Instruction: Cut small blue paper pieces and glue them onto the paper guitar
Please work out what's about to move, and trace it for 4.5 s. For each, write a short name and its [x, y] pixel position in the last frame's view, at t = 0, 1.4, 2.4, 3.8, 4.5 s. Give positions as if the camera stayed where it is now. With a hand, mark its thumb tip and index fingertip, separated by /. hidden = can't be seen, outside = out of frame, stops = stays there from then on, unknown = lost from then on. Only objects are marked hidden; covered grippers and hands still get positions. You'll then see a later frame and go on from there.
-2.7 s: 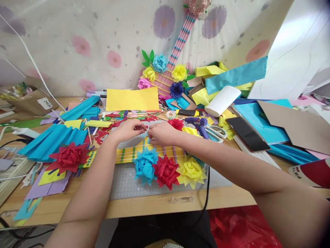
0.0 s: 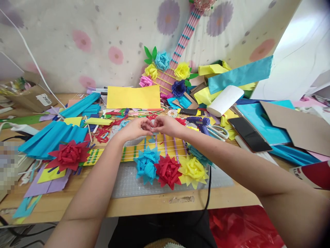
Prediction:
dark blue hot glue gun: [201, 122] [201, 122] [202, 122] [204, 100] [194, 108]
left hand: [155, 135]/[153, 128] [153, 126]/[150, 127] [155, 128]/[150, 129] [156, 126]/[151, 127] [154, 125]/[150, 126]
right hand: [151, 131]/[156, 128] [162, 131]/[158, 133] [204, 127]/[203, 122] [196, 108]/[195, 113] [186, 116]/[185, 116]

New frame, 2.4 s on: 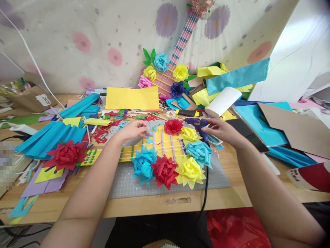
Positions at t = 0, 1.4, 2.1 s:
dark blue hot glue gun: [200, 123] [201, 102] [191, 109]
right hand: [201, 128]/[201, 123] [193, 110]/[193, 114] [183, 117]/[183, 117]

